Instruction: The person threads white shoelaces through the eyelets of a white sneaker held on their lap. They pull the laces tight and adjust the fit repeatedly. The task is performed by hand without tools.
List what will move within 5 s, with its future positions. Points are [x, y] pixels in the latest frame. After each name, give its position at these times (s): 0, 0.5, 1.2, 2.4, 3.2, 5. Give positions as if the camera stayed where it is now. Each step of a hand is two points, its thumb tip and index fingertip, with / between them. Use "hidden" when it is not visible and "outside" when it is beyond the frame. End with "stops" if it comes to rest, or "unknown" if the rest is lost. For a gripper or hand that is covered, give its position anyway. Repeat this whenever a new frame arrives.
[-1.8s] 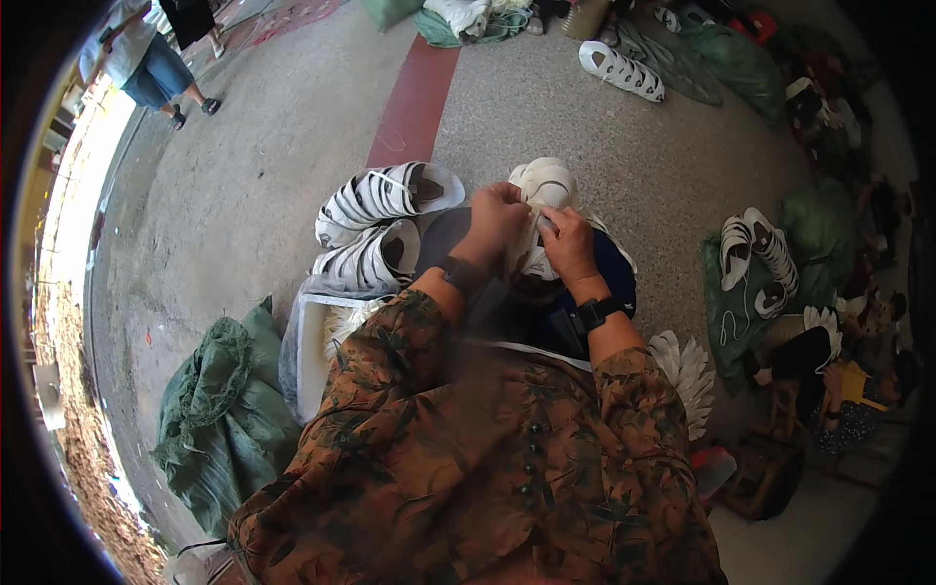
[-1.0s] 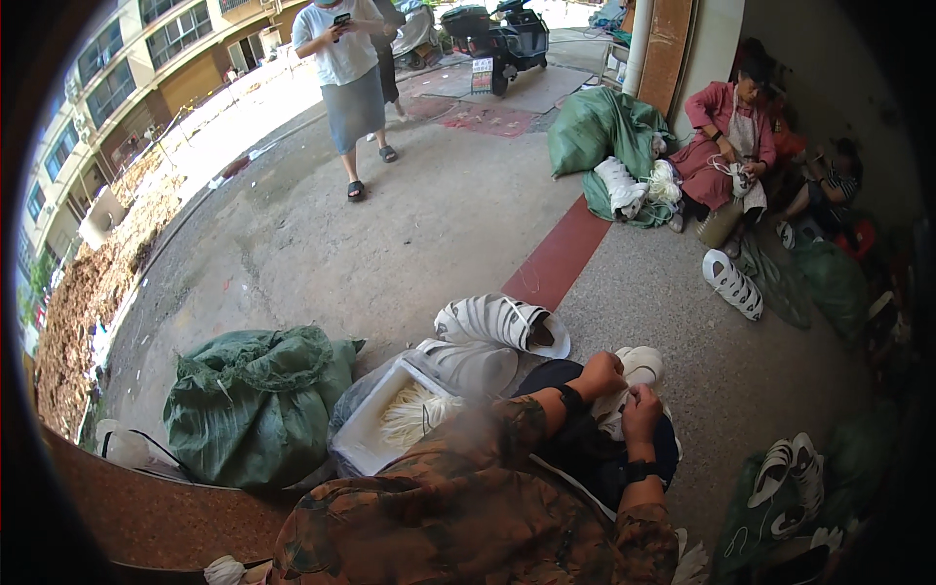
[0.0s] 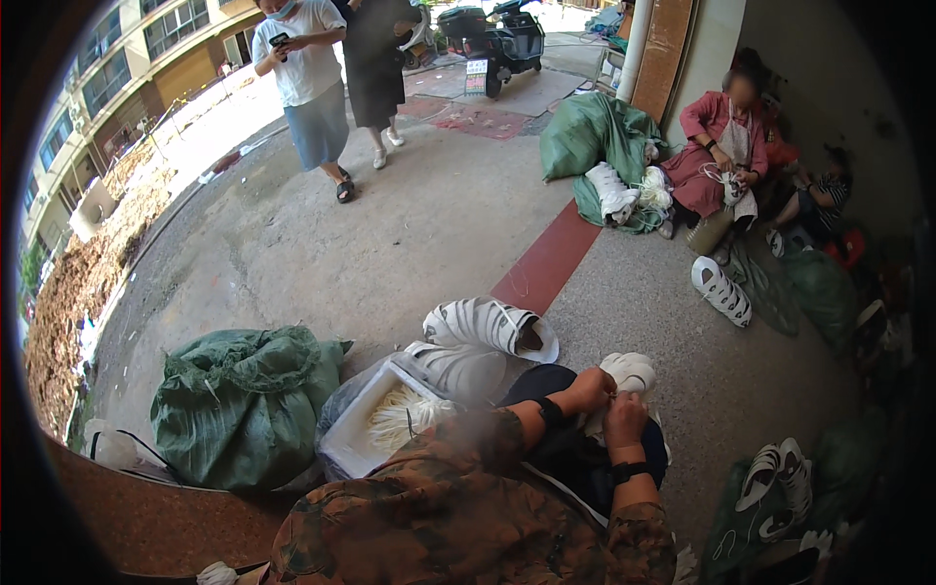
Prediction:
white shoelace: [617, 393] [616, 398] [650, 419] [634, 411] [621, 402] [702, 478]
left hand: [609, 398]/[610, 394] [608, 394]/[605, 388] [614, 432]/[608, 425] [590, 435]/[601, 436] [620, 401]/[624, 404] [611, 388]/[615, 383]
right hand: [615, 400]/[619, 401] [603, 416]/[603, 419] [703, 438]/[698, 440] [647, 430]/[643, 426] [620, 408]/[614, 408] outside

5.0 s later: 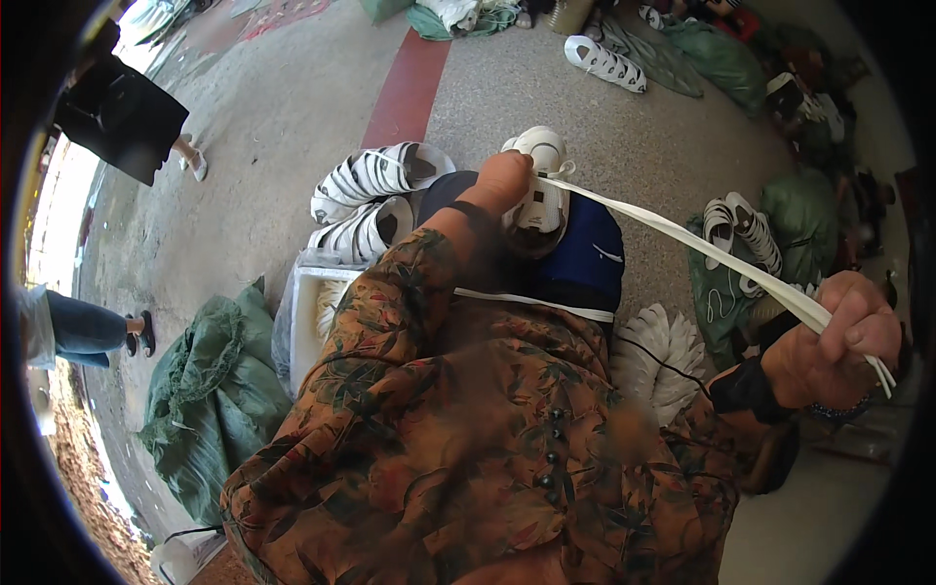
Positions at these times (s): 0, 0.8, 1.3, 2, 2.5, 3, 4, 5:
white shoelace: [673, 230] [654, 220] [660, 216] [549, 199] [543, 204] [545, 201] [538, 205] [547, 213]
left hand: [521, 175]/[523, 168] [532, 163]/[528, 173] [504, 144]/[502, 142] [559, 224]/[540, 228] [560, 227]/[546, 233] [566, 226]/[550, 235] [562, 234]/[548, 238] [586, 264]/[572, 260]
right hand: [856, 365]/[847, 352] [831, 303]/[821, 301] [839, 296]/[829, 285] [576, 185]/[576, 176] [553, 175]/[552, 175] [557, 179]/[560, 179] [538, 173]/[551, 182] [560, 192]/[563, 202]

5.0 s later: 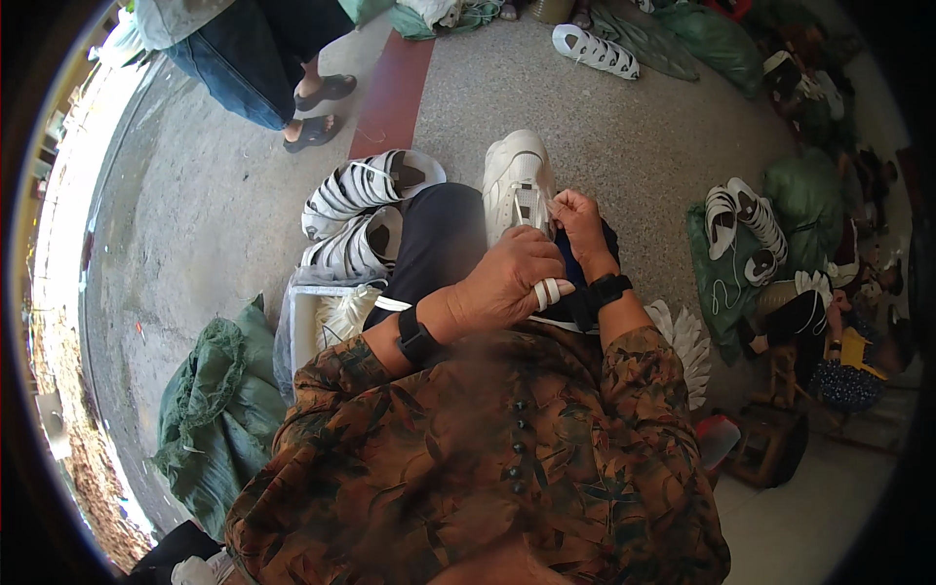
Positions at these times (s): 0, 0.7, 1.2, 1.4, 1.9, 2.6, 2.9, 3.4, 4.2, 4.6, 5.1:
white shoelace: [532, 227] [532, 226] [533, 220] [531, 219] [536, 219] [450, 196] [455, 218] [529, 198] [524, 199] stops
left hand: [570, 289]/[555, 284] [576, 289]/[572, 287] [566, 276]/[561, 280] [573, 277]/[567, 282] [574, 282]/[567, 287] [355, 174]/[374, 206] [287, 240]/[299, 253] [503, 202]/[491, 166] [517, 197]/[513, 188] [495, 196]/[494, 197] [393, 217]/[394, 215]
right hand: [549, 199]/[552, 209] [515, 218]/[522, 200] [528, 201]/[525, 188] [519, 205]/[525, 198] [519, 207]/[522, 198] [533, 174]/[533, 188] [551, 198]/[562, 214] [589, 216]/[597, 207] [529, 216]/[537, 206] [554, 209]/[553, 207] [647, 231]/[646, 232]

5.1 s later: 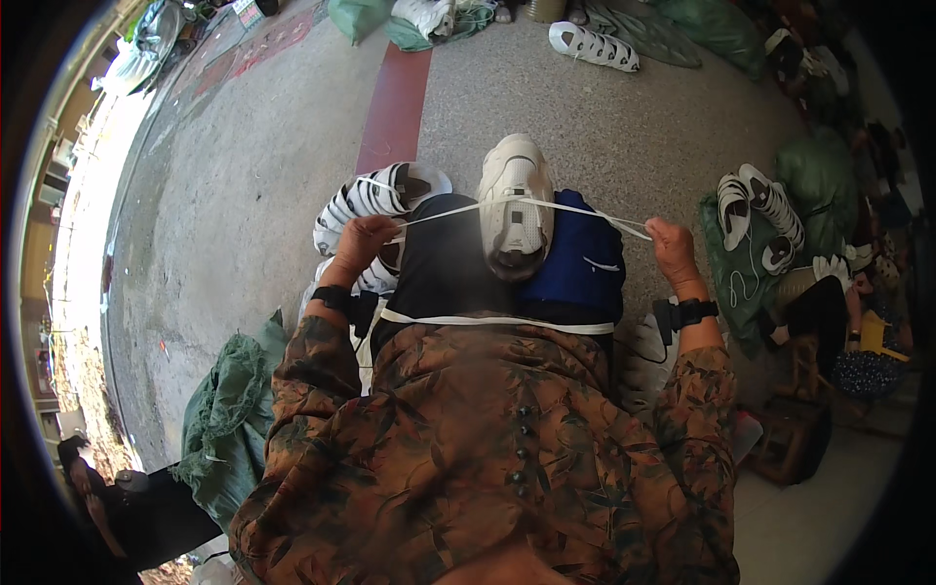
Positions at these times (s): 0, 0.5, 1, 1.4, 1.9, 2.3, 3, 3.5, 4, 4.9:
white shoelace: [518, 200] [517, 199] [514, 202] [524, 202] [520, 198] [516, 193] [514, 191] [530, 191] [544, 189] [538, 224]
left hand: [396, 230]/[396, 228] [295, 305]/[295, 305] [324, 301]/[320, 309] [494, 225]/[490, 228] [494, 206]/[491, 208] [496, 201]/[495, 205] [499, 196]/[499, 200] [497, 205]/[489, 204] [481, 204]/[484, 200] [523, 209]/[521, 208]
right hand: [650, 227]/[649, 228] [729, 329]/[728, 336] [689, 338]/[691, 342] [553, 239]/[566, 240] [547, 197]/[553, 201] [546, 194]/[551, 200] [543, 207]/[544, 206] [508, 209]/[509, 211] [494, 210]/[496, 208] [574, 254]/[578, 270]

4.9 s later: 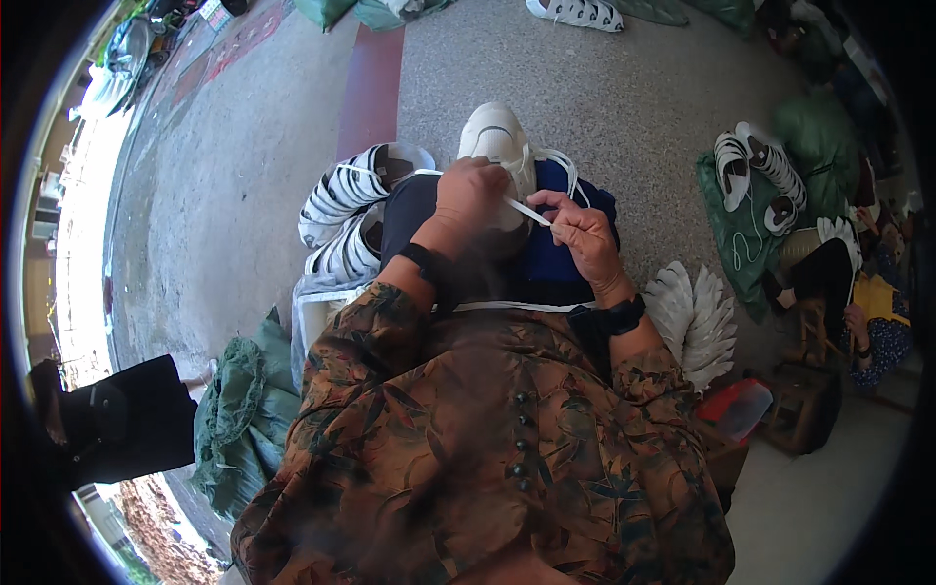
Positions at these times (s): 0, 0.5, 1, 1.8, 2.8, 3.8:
white shoelace: [518, 197] [522, 172] [509, 180] [498, 175] stops
left hand: [501, 182]/[500, 182] [512, 188]/[507, 188] [428, 197]/[425, 199] [452, 171]/[442, 173] [466, 183]/[455, 180] [483, 190]/[481, 163]
right hand: [558, 228]/[565, 244] [549, 234]/[553, 251] [645, 207]/[650, 228] [535, 159]/[535, 164] [529, 202]/[534, 202] [517, 194]/[522, 173]

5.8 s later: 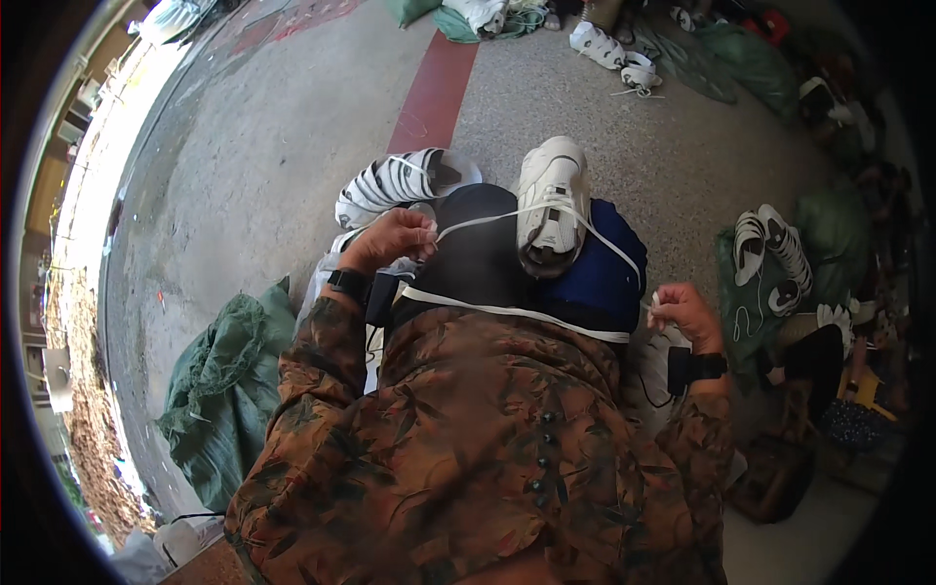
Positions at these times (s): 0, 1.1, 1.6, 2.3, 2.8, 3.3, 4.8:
white shoelace: [553, 206] [562, 196] [545, 192] [533, 189] [547, 190] [557, 195] [557, 194]
left hand: [435, 233]/[431, 239] [540, 197]/[539, 201] [539, 209]/[532, 206] [539, 219]/[537, 215] [532, 208]/[531, 204] [552, 222]/[558, 211] [536, 215]/[537, 212]
right hand: [655, 312]/[657, 313] [581, 209]/[586, 215] [583, 222]/[583, 221] [549, 211]/[554, 210] [541, 222]/[544, 223] [575, 217]/[583, 223] [575, 210]/[572, 212]

